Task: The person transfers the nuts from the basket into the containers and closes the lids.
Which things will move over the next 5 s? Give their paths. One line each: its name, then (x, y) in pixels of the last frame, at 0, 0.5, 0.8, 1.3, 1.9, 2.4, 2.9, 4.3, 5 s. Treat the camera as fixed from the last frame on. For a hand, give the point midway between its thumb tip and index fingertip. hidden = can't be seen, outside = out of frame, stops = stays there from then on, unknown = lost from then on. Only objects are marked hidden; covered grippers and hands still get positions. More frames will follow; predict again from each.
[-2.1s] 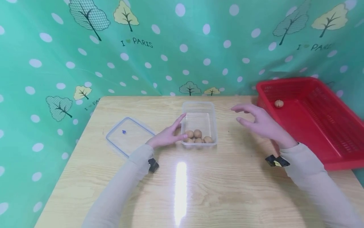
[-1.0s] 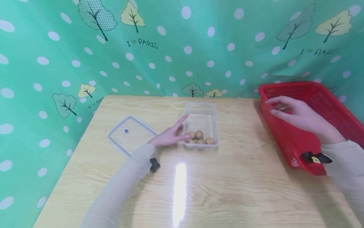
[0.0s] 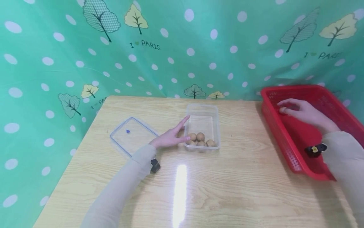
brown walnut: (283, 110) (283, 110) (283, 110) (283, 110) (281, 114) (282, 115) (285, 109) (275, 101) (266, 104)
right hand: (280, 109) (282, 106) (283, 107) (282, 108) (279, 113) (278, 114) (284, 109) (275, 99) (265, 102)

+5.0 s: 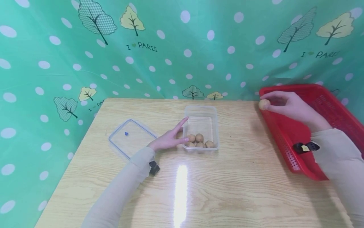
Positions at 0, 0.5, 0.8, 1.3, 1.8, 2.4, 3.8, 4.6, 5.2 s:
brown walnut: (264, 104) (250, 112) (239, 119) (226, 127) (212, 131) (198, 117) stops
right hand: (263, 102) (247, 112) (237, 118) (224, 127) (209, 130) (208, 132) (237, 114) (259, 104) (274, 100)

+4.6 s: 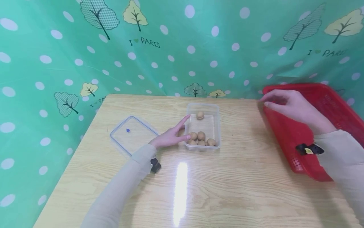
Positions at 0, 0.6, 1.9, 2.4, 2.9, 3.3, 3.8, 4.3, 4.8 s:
brown walnut: hidden hidden hidden hidden (281, 107) (282, 104) (284, 99) (272, 101) (259, 104)
right hand: (263, 103) (278, 99) (271, 108) (273, 110) (273, 108) (283, 102) (286, 98) (274, 100) (260, 104)

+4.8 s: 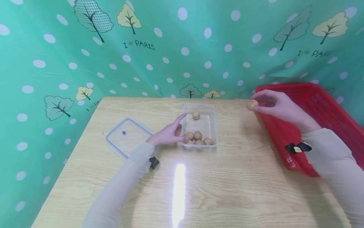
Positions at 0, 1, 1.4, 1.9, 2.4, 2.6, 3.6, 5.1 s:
brown walnut: (253, 104) (234, 116) (223, 124) (215, 129) (212, 131) (207, 115) stops
left hand: (185, 126) (185, 126) (184, 125) (184, 123) (184, 123) (184, 123) (179, 121) (110, 128)
right hand: (253, 104) (233, 116) (221, 123) (213, 129) (211, 130) (210, 129) (209, 127) (167, 132)

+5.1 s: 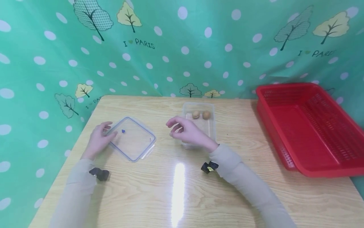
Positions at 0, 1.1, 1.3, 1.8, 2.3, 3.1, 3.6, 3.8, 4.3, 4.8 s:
clear plastic lid with blue rim: (131, 139) (135, 137) (135, 137) (136, 134) (150, 129) (178, 119) (187, 114) (190, 114) (197, 117) (198, 122)
left hand: (110, 127) (116, 126) (117, 127) (121, 117) (138, 110) (154, 109) (165, 115) (168, 113) (177, 111) (180, 116)
right hand: (166, 131) (151, 136) (151, 136) (151, 131) (161, 124) (190, 112) (202, 108) (205, 110) (212, 113) (213, 119)

